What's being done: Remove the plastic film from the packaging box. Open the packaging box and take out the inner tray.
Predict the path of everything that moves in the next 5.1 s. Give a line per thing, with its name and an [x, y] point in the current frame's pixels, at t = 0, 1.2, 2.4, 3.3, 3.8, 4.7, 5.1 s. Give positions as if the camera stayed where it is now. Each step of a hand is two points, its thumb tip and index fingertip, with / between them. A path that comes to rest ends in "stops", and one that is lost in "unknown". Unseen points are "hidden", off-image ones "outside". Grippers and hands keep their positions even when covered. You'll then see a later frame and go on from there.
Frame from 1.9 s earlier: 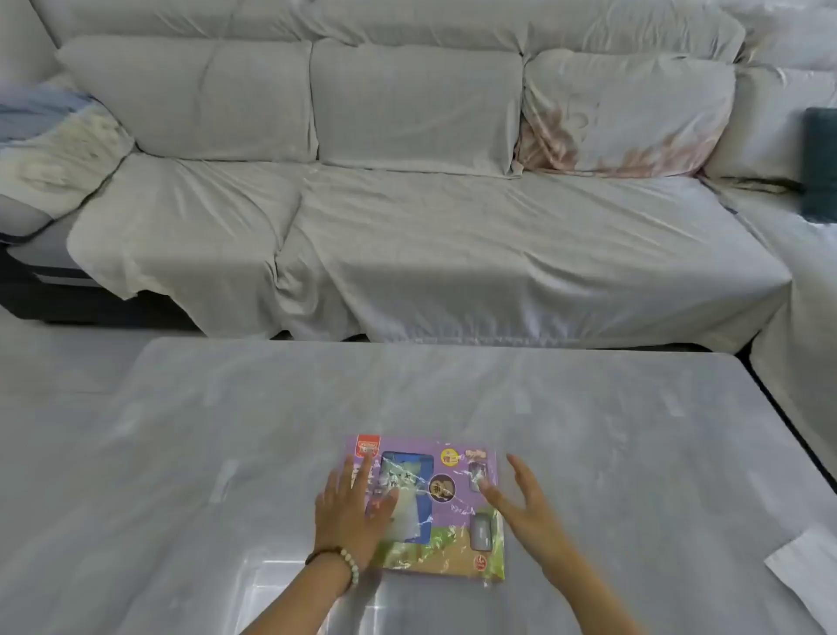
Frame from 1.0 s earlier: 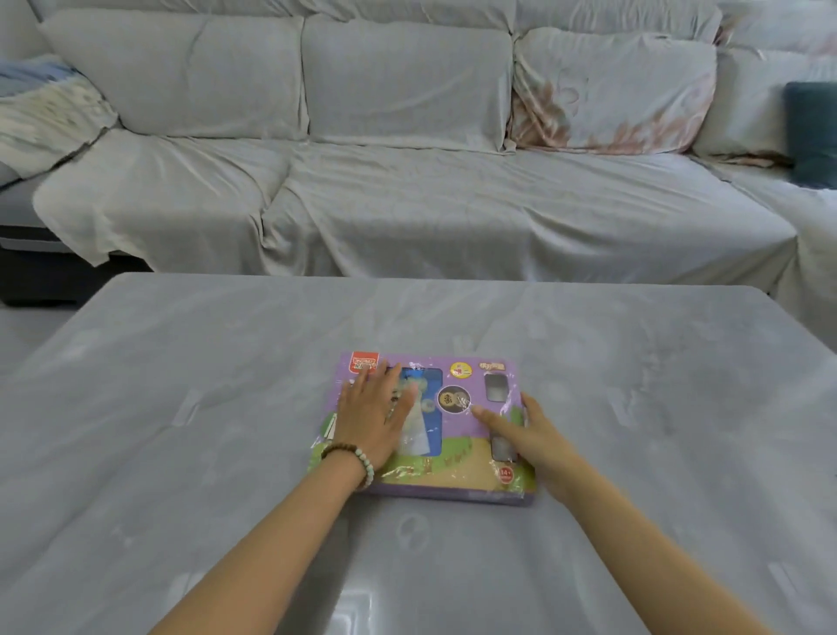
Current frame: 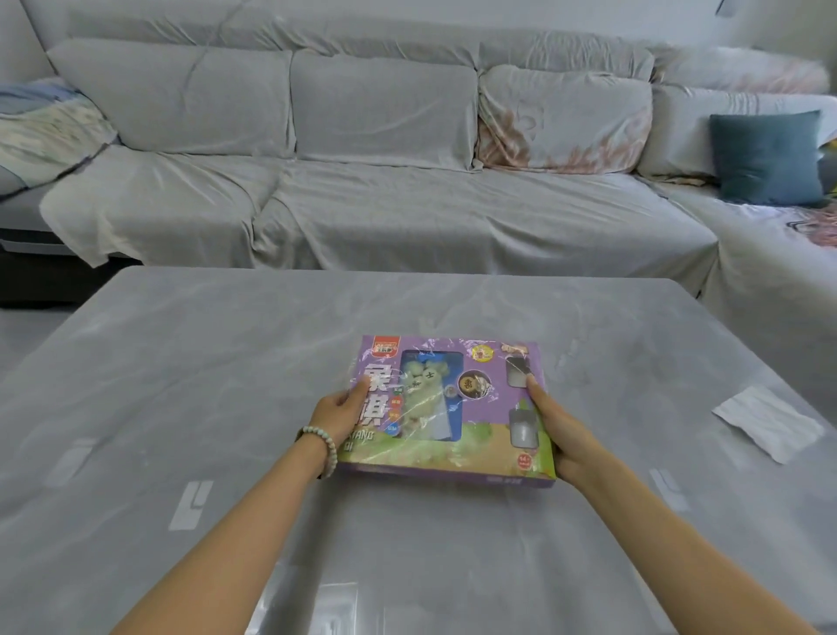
purple chess packaging box: [449, 408] [427, 436] [427, 436] [427, 436] [424, 436] [429, 436] [437, 436]
clear plastic film: [449, 408] [345, 305] [734, 453] [753, 445] stops
blue chess case with clear lid: [432, 397] [412, 425] [412, 425] [412, 425] [408, 420] [479, 428] [541, 414]
clear plastic inner tray: hidden hidden hidden hidden hidden [563, 452] [582, 459]
white chessboard sheet with red grid: hidden hidden hidden hidden hidden [538, 437] [555, 433]
left hand: [367, 376]/[372, 401] [331, 220]/[337, 241] [603, 373]/[591, 370] [417, 414]/[386, 377] [389, 408]/[365, 377] [386, 408]/[367, 380] [470, 478]/[449, 408]
right hand: [520, 380]/[500, 390] [460, 336]/[485, 303] [751, 418]/[762, 398] [496, 428]/[515, 439] [504, 423]/[506, 426] [581, 408]/[587, 426] [546, 449]/[537, 406]

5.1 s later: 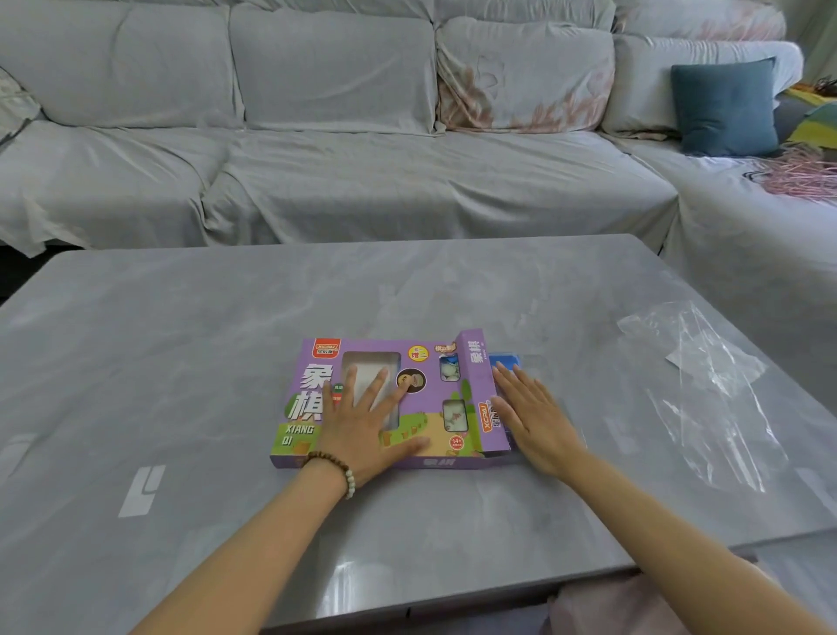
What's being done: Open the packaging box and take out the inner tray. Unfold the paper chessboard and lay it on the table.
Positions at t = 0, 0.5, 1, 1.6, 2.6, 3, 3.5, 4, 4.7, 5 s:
purple chess packaging box: [390, 401] [338, 385] [295, 345] [443, 233] [594, 259] [588, 264] stops
blue chess case with clear lid: [498, 373] [485, 386] [478, 388] [478, 388] [478, 388] [478, 388] [401, 419] [407, 409] [328, 357] [353, 364]
clear plastic inner tray: [536, 412] [508, 399] [495, 405] [495, 405] [495, 405] [495, 405] [495, 405] [495, 405] [495, 405] [430, 434]
white chessboard sheet with red grid: [513, 391] [534, 384] [523, 391] [523, 391] [523, 391] [523, 391] [450, 429] [457, 412] [336, 394] [362, 400]
small white paper slip: hidden hidden [487, 408] [487, 408] [487, 408] [487, 408] [415, 435] [413, 434] [315, 365] [340, 372]
left hand: [426, 439]/[406, 374] [332, 391]/[282, 345] [210, 340]/[183, 334] [362, 257]/[352, 258] [483, 306]/[472, 294] [462, 384]/[436, 339] [391, 392]/[367, 356] [403, 400]/[338, 333] [313, 372]/[304, 368] [339, 380]/[329, 375]
right hand: [498, 405]/[495, 365] [463, 393]/[472, 357] [367, 380]/[386, 365] [442, 264]/[443, 263] [578, 280]/[601, 285] [513, 351]/[515, 337] [386, 381]/[396, 367] [402, 372]/[410, 352] [469, 359]/[499, 349] [479, 404]/[490, 391]

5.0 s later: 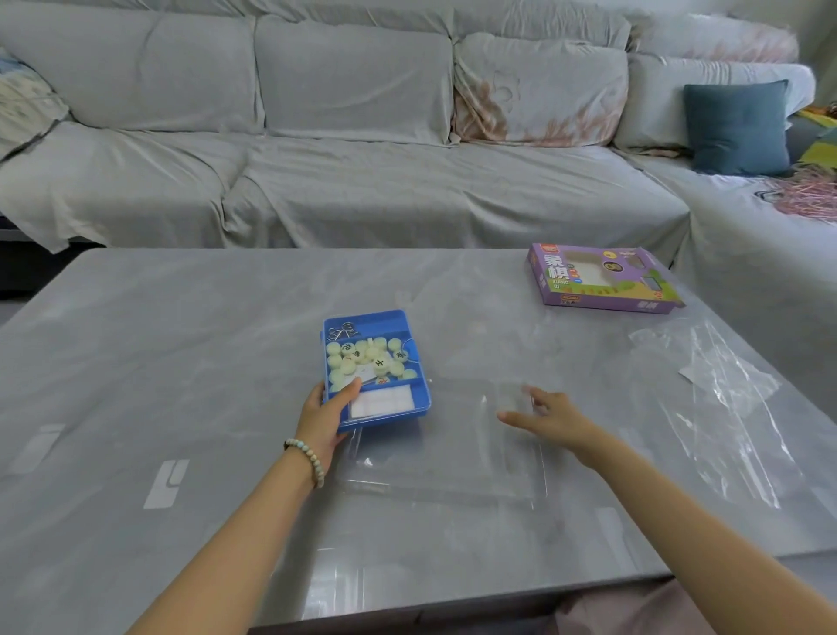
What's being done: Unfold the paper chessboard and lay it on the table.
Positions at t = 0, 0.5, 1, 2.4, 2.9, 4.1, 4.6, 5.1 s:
blue chess case with clear lid: [374, 367] [419, 314] [495, 267] [368, 398] [372, 398] [377, 390] [370, 378] [372, 378]
clear plastic inner tray: [447, 439] [503, 347] [615, 259] [603, 269] stops
white chessboard sheet with red grid: [382, 402] [442, 339] [513, 287] [355, 436] [360, 435] [367, 416] [367, 416] [366, 406]
small white paper slip: [361, 374] [415, 322] [492, 271] [351, 398] [357, 400] [356, 387] stops
left hand: [361, 382]/[350, 377] [417, 327]/[399, 329] [491, 277]/[475, 277] [352, 403]/[347, 391] [357, 397]/[332, 375] [358, 342]/[366, 360] [266, 335]/[251, 311] [326, 385]/[328, 361]
right hand: [497, 410]/[506, 399] [582, 316]/[571, 324] [678, 262]/[692, 263] [396, 409]/[406, 396] [389, 397]/[405, 402] [429, 384]/[423, 375] [379, 386]/[419, 363] [390, 390]/[394, 372]

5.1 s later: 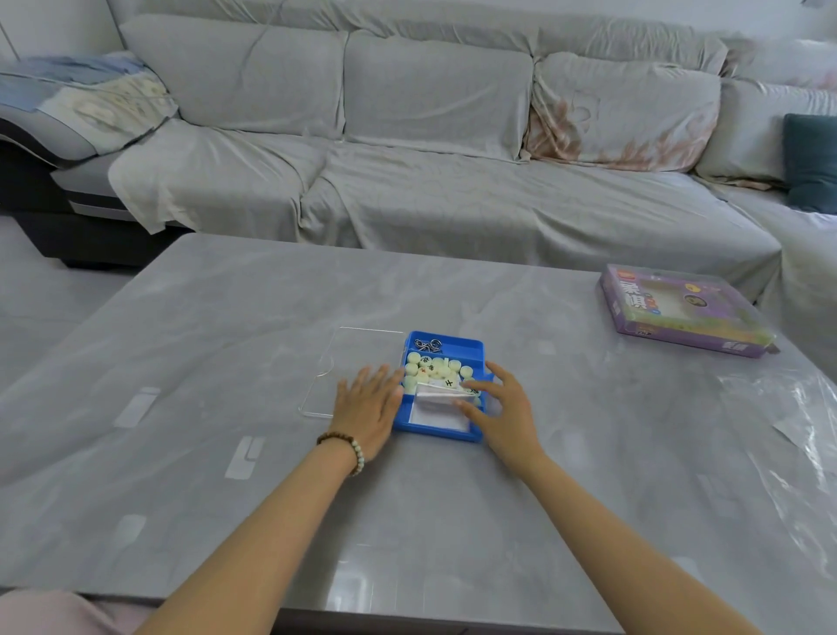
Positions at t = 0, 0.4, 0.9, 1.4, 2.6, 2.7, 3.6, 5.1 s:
blue chess case with clear lid: [441, 385] [399, 368] [254, 350] [239, 351] stops
white chessboard sheet with red grid: [439, 411] [441, 371] [308, 382] [285, 364] [369, 372] [369, 380] [410, 425] [455, 402]
small white paper slip: [432, 388] [388, 370] [232, 352] stops
left hand: [397, 385]/[399, 362] [370, 381]/[365, 352] [208, 368]/[199, 350] [276, 352]/[271, 348] [316, 320]/[306, 356] [323, 331]/[320, 349] [303, 365]/[301, 395] [354, 301]/[367, 311]
right hand: [458, 399]/[462, 381] [463, 346]/[453, 354] [330, 355]/[322, 363] [311, 356]/[311, 342] [424, 337]/[420, 342] [425, 343]/[417, 344] [488, 375]/[484, 382] [540, 276]/[540, 269]

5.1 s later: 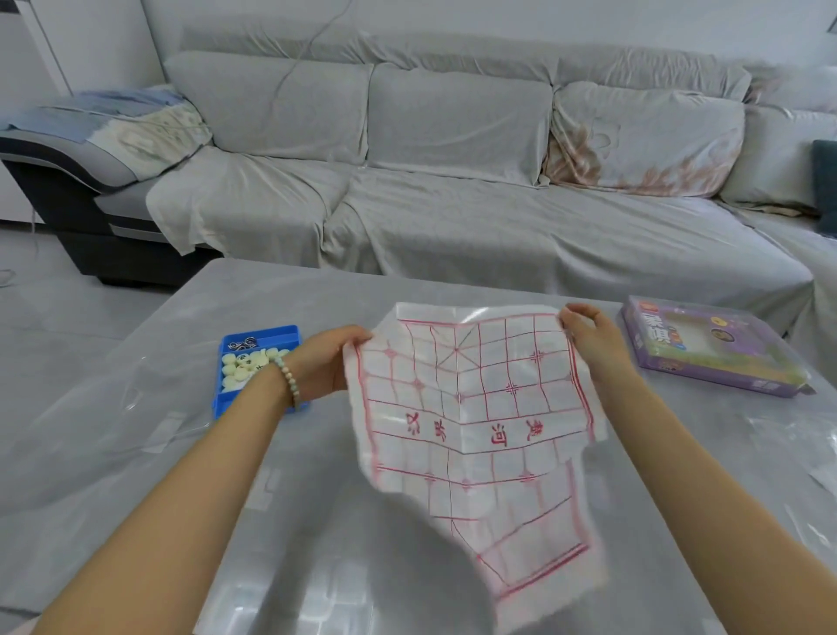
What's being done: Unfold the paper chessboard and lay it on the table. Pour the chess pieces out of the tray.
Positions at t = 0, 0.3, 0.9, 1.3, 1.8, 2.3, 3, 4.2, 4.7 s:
white chessboard sheet with red grid: [473, 439] [435, 459] [430, 438] [430, 414] [424, 407] stops
handful of round cream chess pieces: hidden hidden [260, 364] [260, 364] [260, 364] [219, 361] [207, 369] [216, 450] [237, 452]
left hand: [376, 336]/[388, 346] [363, 362]/[354, 350] [426, 426]/[410, 389] [412, 399]/[402, 365] [250, 389]/[217, 361] [137, 388]/[131, 372] [120, 387]/[133, 368] [142, 392]/[150, 376] [231, 443]/[236, 408]
right hand: [561, 315]/[561, 307] [533, 355]/[533, 349] [453, 428]/[460, 392] [447, 404]/[457, 374] [281, 373]/[285, 347] [194, 364]/[235, 346] [180, 368]/[195, 362] [184, 446]/[217, 457] [259, 419]/[243, 414]

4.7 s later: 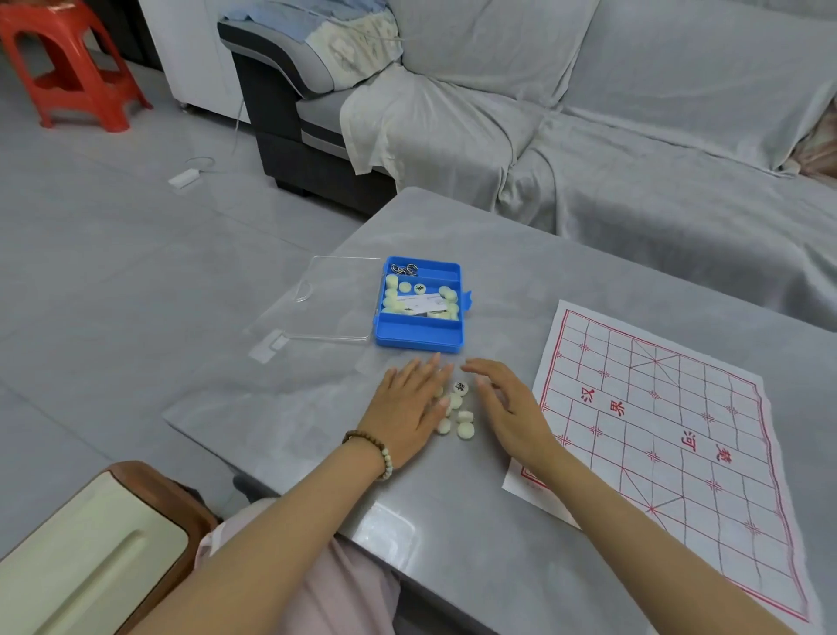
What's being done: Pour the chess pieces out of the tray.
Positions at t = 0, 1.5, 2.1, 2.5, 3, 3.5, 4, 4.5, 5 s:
small white paper slip: [421, 304] [417, 311] [425, 283] [507, 280] outside outside outside hidden hidden
left hand: [444, 393]/[449, 357] [388, 297]/[386, 276] [397, 293]/[389, 270] [490, 278]/[482, 258] outside outside [817, 419]/[813, 396] [439, 305]/[432, 286] [386, 315]/[375, 294]
right hand: [478, 378]/[460, 367] [413, 312]/[430, 290] [442, 287]/[448, 278] [525, 277]/[526, 276] outside outside outside [550, 314]/[550, 308] [423, 297]/[439, 289]

